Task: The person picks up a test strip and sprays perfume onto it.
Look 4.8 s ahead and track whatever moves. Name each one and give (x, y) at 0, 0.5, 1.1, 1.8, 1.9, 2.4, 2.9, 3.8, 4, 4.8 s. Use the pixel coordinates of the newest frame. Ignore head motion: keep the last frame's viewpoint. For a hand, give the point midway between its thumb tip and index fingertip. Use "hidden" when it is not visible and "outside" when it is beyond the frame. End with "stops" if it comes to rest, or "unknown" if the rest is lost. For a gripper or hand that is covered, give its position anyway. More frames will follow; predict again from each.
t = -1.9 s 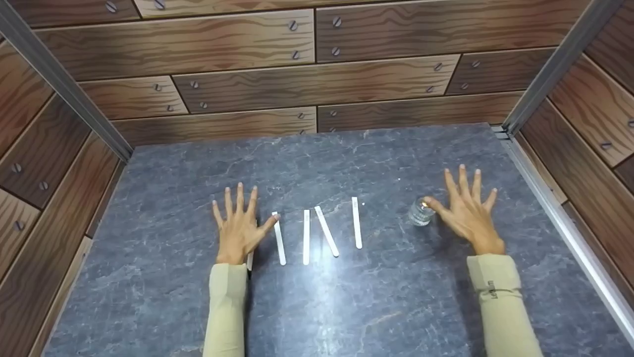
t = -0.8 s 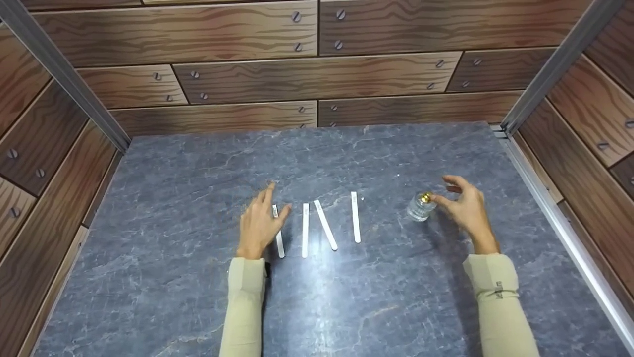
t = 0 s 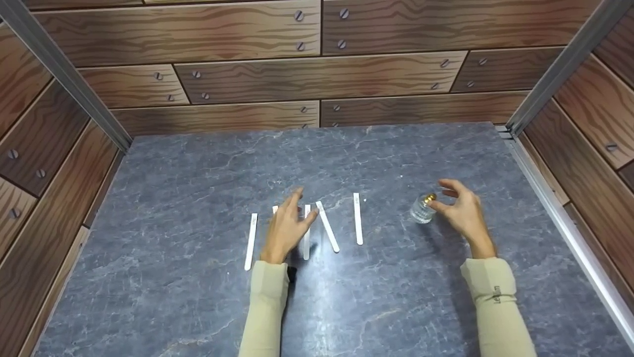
left hand: (319, 203) (335, 206) (347, 210) (357, 218) (356, 219) (358, 227) (366, 230) (363, 229) (364, 232) (371, 236)

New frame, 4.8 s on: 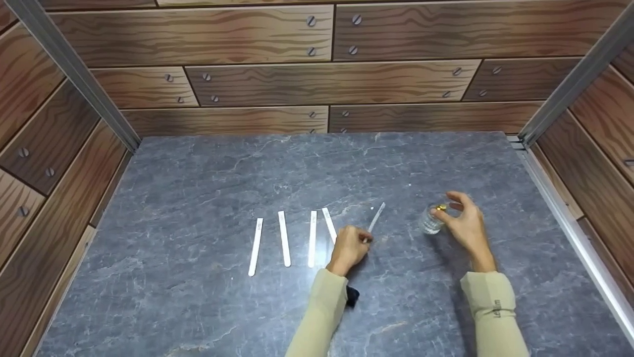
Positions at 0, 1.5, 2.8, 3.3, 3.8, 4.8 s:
right hand: (446, 207) (440, 216) (445, 211) (442, 210) (441, 207) (425, 209)

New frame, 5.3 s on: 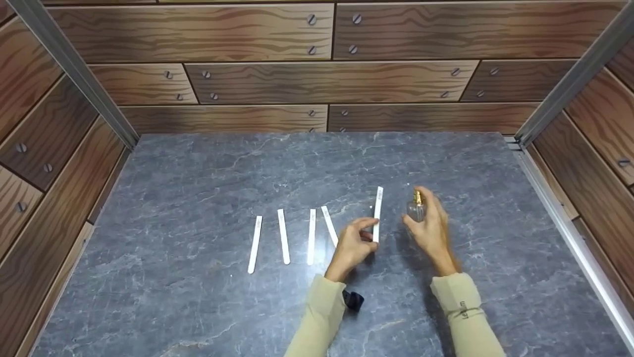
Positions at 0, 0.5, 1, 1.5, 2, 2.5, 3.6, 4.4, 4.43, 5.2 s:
glass perfume bottle with gold sprayer: (416, 209) (414, 208) (414, 207) (413, 207) (423, 203) (430, 204) (438, 205) (444, 205) (444, 204) (436, 203)
white paper test strip: (377, 214) (379, 214) (378, 213) (378, 214) (373, 214) (374, 216) (392, 193) stops
left hand: (383, 237) (385, 237) (384, 236) (383, 236) (380, 235) (383, 237) (397, 220) (398, 205) (398, 205) (376, 213)
right hand: (417, 205) (414, 204) (415, 203) (414, 204) (423, 201) (431, 199) (435, 199) (441, 199) (441, 199) (435, 198)

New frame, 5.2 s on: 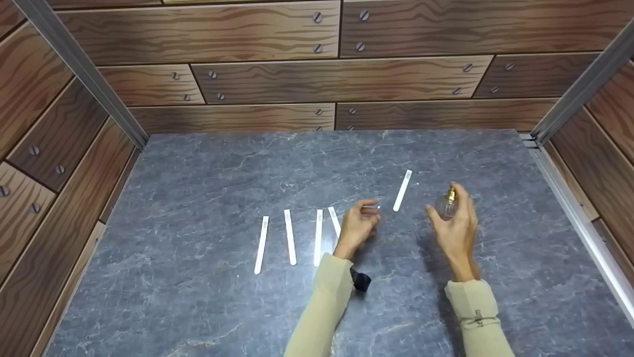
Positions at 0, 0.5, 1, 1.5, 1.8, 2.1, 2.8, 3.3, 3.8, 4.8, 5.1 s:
glass perfume bottle with gold sprayer: (447, 204) (445, 204) (445, 204) (448, 205) (446, 205) (444, 205) (443, 204) (447, 206) (446, 205) (425, 209) (418, 210)
white paper test strip: (338, 229) (338, 229) (338, 229) (338, 229) (338, 229) (338, 229) (338, 229) (339, 231) (342, 227) (356, 223) (362, 224)
left hand: (384, 214) (370, 222) (358, 224) (351, 230) (347, 231) (343, 233) (351, 241) (349, 240) (354, 242) (367, 237) (369, 240)
right hand: (445, 199) (443, 199) (443, 199) (446, 200) (443, 201) (440, 200) (440, 200) (443, 203) (442, 202) (423, 206) (417, 207)

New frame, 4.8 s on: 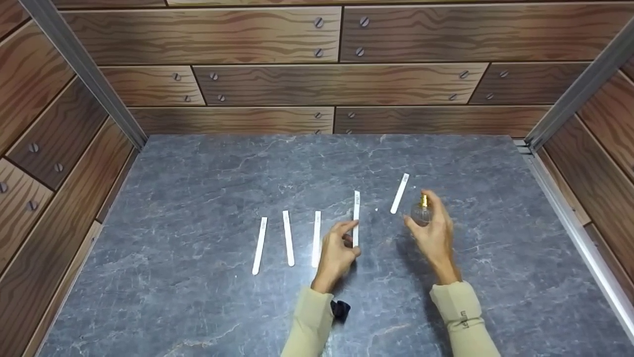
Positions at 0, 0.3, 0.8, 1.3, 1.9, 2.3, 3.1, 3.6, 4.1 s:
glass perfume bottle with gold sprayer: (422, 211) (415, 212) (405, 209) (407, 208) (414, 208) (415, 208) (428, 210) stops
white paper test strip: (357, 219) (361, 221) (365, 221) (368, 222) (367, 219) (364, 218) (367, 214) (365, 210) (369, 207)
left hand: (364, 239) (367, 241) (370, 243) (374, 243) (374, 241) (372, 239) (377, 234) (374, 231) (377, 228)
right hand: (420, 208) (414, 209) (405, 207) (407, 206) (412, 206) (414, 205) (425, 205) stops

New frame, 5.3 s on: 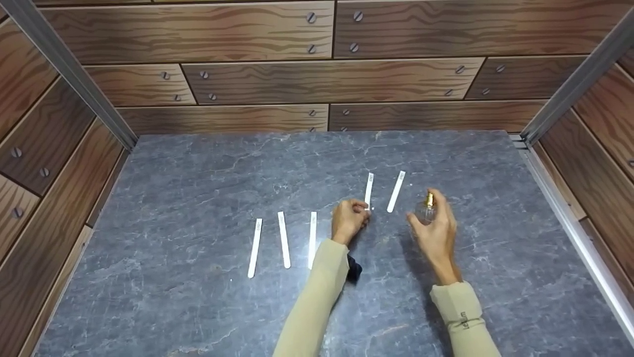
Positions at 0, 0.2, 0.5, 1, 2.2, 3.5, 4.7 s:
left hand: (377, 215) (377, 210) (371, 205) (372, 217) (343, 229) (320, 241) (320, 248)

